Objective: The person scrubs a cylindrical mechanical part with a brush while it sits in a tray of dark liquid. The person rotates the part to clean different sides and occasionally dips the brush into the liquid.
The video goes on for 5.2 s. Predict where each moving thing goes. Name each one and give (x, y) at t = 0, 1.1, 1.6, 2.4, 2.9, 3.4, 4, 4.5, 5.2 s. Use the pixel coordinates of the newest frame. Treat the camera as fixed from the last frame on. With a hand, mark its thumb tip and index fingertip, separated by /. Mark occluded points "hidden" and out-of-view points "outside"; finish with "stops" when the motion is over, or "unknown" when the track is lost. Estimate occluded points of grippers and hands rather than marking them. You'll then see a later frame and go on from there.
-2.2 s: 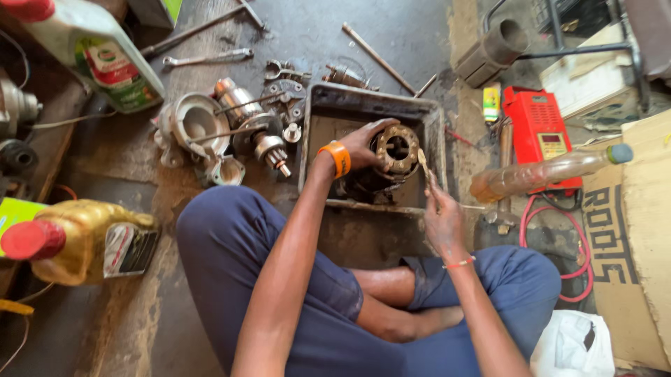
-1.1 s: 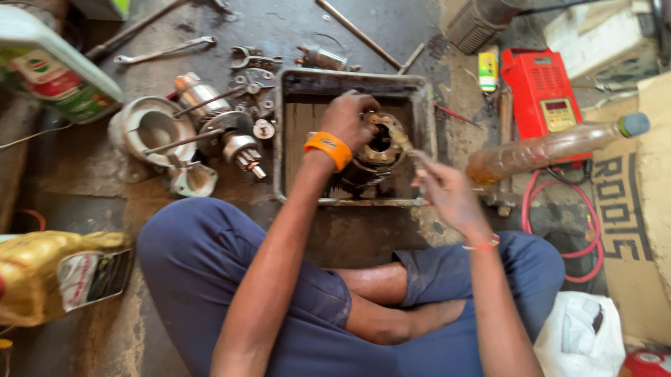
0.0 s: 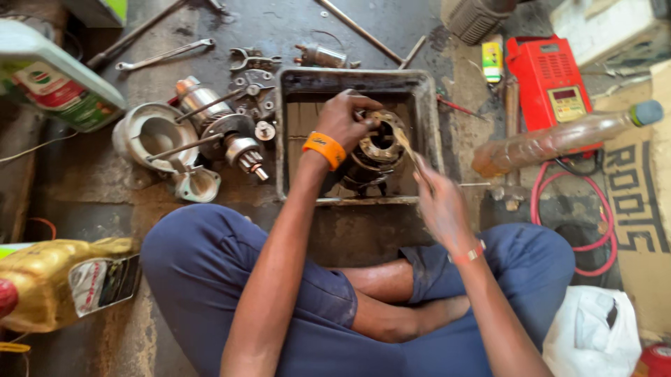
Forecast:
worn toothbrush: (412, 154) (419, 163) (427, 162) (386, 153) (380, 144) (396, 133) (409, 131) (406, 164) (413, 180)
left hand: (376, 121)/(377, 105) (368, 152)/(380, 108) (366, 155)/(379, 109) (363, 147)/(381, 103) (365, 147)/(380, 98) (367, 146)/(377, 99) (366, 147)/(378, 99) (367, 145)/(386, 102) (407, 134)/(404, 100)
right hand: (418, 174)/(419, 153) (431, 183)/(425, 170) (436, 183)/(430, 169) (392, 176)/(386, 163) (392, 168)/(386, 149) (397, 160)/(394, 145) (410, 154)/(409, 143) (409, 189)/(411, 167) (420, 203)/(419, 183)

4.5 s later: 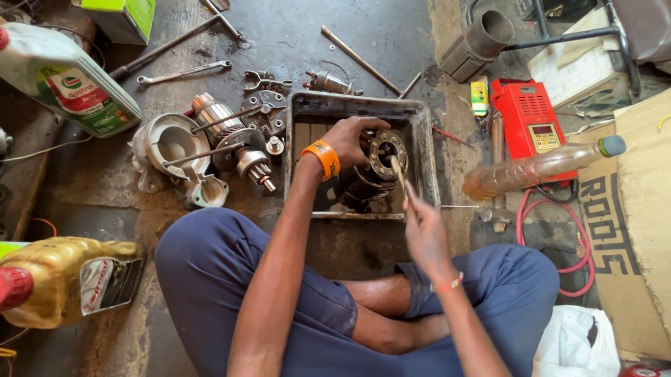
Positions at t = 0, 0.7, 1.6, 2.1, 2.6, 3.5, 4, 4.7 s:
worn toothbrush: (403, 180) (408, 197) (407, 199) (406, 200) (405, 200) (404, 199) (404, 200) (414, 188)
left hand: (367, 162)/(386, 124) (404, 153)/(402, 123) (388, 152)/(387, 132) (384, 156)/(377, 126) (389, 147)/(391, 123) (410, 140)/(393, 121) (407, 139)/(387, 124) (395, 134)/(390, 121)
right hand: (406, 203)/(407, 183) (414, 218)/(413, 200) (411, 221)/(408, 204) (409, 221)/(407, 204) (408, 219)/(406, 204) (409, 220)/(405, 204) (409, 220)/(406, 204) (426, 200)/(418, 189)

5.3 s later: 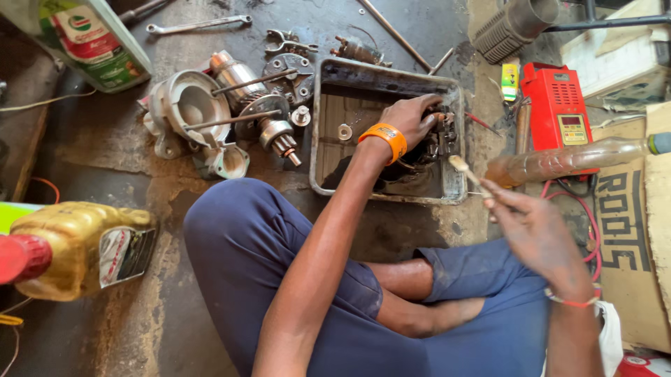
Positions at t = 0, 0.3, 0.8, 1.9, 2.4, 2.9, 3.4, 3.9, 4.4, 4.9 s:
dark cylindrical motor housing with brush plate: (417, 152) (415, 158) (413, 156) (414, 157) (417, 157) (408, 153) (440, 154) (455, 147) (440, 150) (446, 145)
worn toothbrush: (474, 179) (448, 171) (448, 170) (458, 167) (463, 166) (461, 179) (472, 163) (468, 164) (460, 164) (456, 167)
left hand: (437, 115)/(438, 95) (442, 121)/(442, 103) (443, 123)/(442, 106) (443, 120)/(439, 103) (448, 122)/(439, 106) (457, 113)/(430, 109) (438, 144)/(453, 106) (435, 145)/(458, 104) (418, 167)/(456, 131) (436, 160)/(462, 117)
right hand: (486, 204)/(480, 181) (458, 190)/(456, 174) (458, 193)/(458, 175) (472, 192)/(466, 172) (475, 195)/(471, 169) (476, 208)/(469, 183) (483, 180)/(474, 176) (479, 174)/(465, 169) (472, 176)/(461, 171) (469, 177)/(457, 173)

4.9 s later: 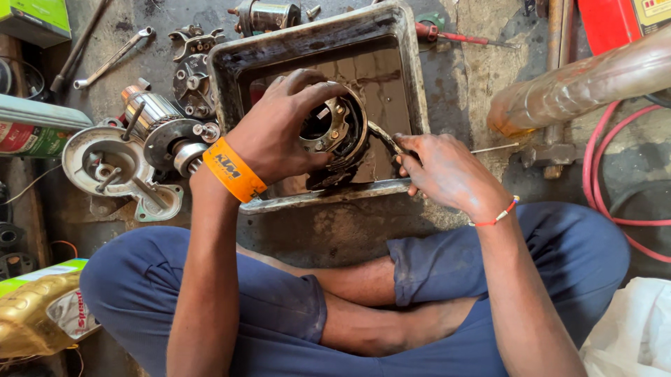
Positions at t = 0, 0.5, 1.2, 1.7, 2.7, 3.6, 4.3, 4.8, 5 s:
dark cylindrical motor housing with brush plate: (330, 134) (325, 140) (305, 138) (315, 141) (325, 134) (314, 141) (314, 130) (310, 133) (308, 139)
worn toothbrush: (389, 141) (385, 151) (400, 147) (345, 165) (386, 110) (351, 166) (319, 154) (412, 167) (391, 140)
left hand: (325, 157)/(342, 84) (322, 167)/(329, 81) (300, 176)/(295, 76) (325, 176)/(307, 64) (328, 160)/(313, 64) (308, 116)/(322, 71) (303, 97)/(317, 65) (298, 115)/(310, 60) (297, 123)/(314, 72)
right hand: (404, 156)/(397, 147) (393, 166)/(403, 158) (405, 182)/(405, 167) (365, 194)/(360, 169) (385, 133)/(381, 114) (374, 192)/(368, 174) (344, 186)/(338, 160) (432, 190)/(438, 172) (406, 160)/(405, 148)

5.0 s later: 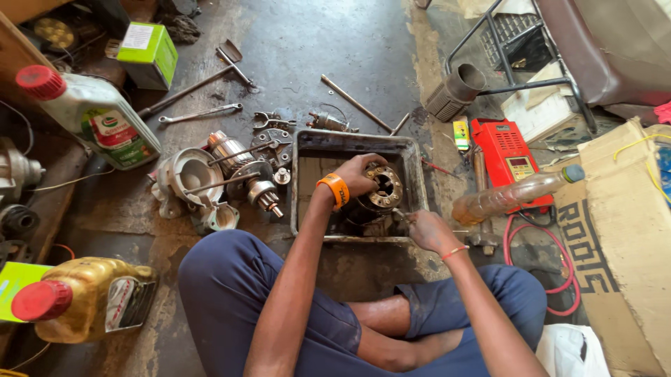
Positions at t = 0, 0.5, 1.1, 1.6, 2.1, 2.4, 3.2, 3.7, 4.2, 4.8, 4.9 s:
worn toothbrush: (404, 216) (396, 193) (393, 200) (403, 194) (404, 201) (399, 201) (394, 190) (421, 185) (421, 189) (396, 203) (403, 209)
left hand: (373, 185)/(384, 164) (376, 192)/(388, 164) (377, 197)/(389, 166) (379, 194)/(385, 163) (374, 194)/(386, 167) (372, 194)/(384, 167) (373, 195)/(383, 169) (371, 196)/(383, 170) (381, 190)/(382, 173) (387, 181)/(380, 171) (389, 184)/(374, 163)
right hand: (414, 227)/(410, 222) (406, 212)/(403, 201) (408, 216)/(402, 202) (413, 210)/(412, 197) (410, 213)/(407, 201) (404, 212)/(404, 200) (412, 201)/(399, 189) (445, 200)/(434, 187) (437, 206)/(432, 194) (408, 218)/(405, 204) (412, 223)/(411, 209)

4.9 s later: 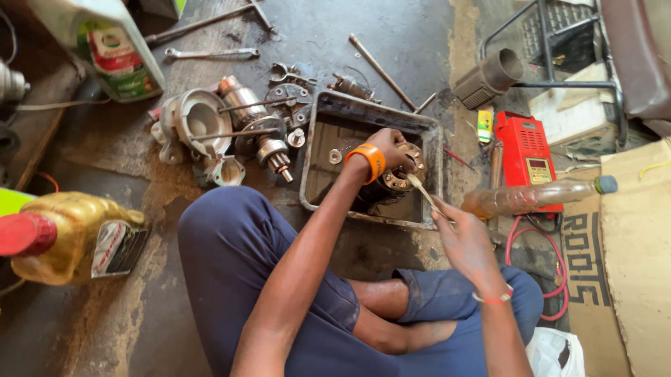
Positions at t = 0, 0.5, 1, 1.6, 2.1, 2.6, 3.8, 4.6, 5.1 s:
worn toothbrush: (427, 196) (444, 193) (423, 171) (455, 156) (427, 180) (416, 175) (420, 176) (423, 184) (459, 171)
left hand: (413, 168)/(400, 142) (410, 169)/(405, 148) (404, 158)/(407, 147) (406, 168)/(410, 153) (395, 176)/(406, 150) (398, 177)/(407, 146) (399, 171)/(408, 149) (406, 173)/(409, 151) (411, 173)/(410, 151)
right hand: (435, 212)/(435, 197) (449, 211)/(446, 192) (453, 170)/(431, 164) (484, 171)/(477, 156) (446, 195)/(439, 181) (440, 191)/(431, 177) (435, 191)/(430, 182) (440, 202)/(432, 188) (478, 198)/(467, 181)

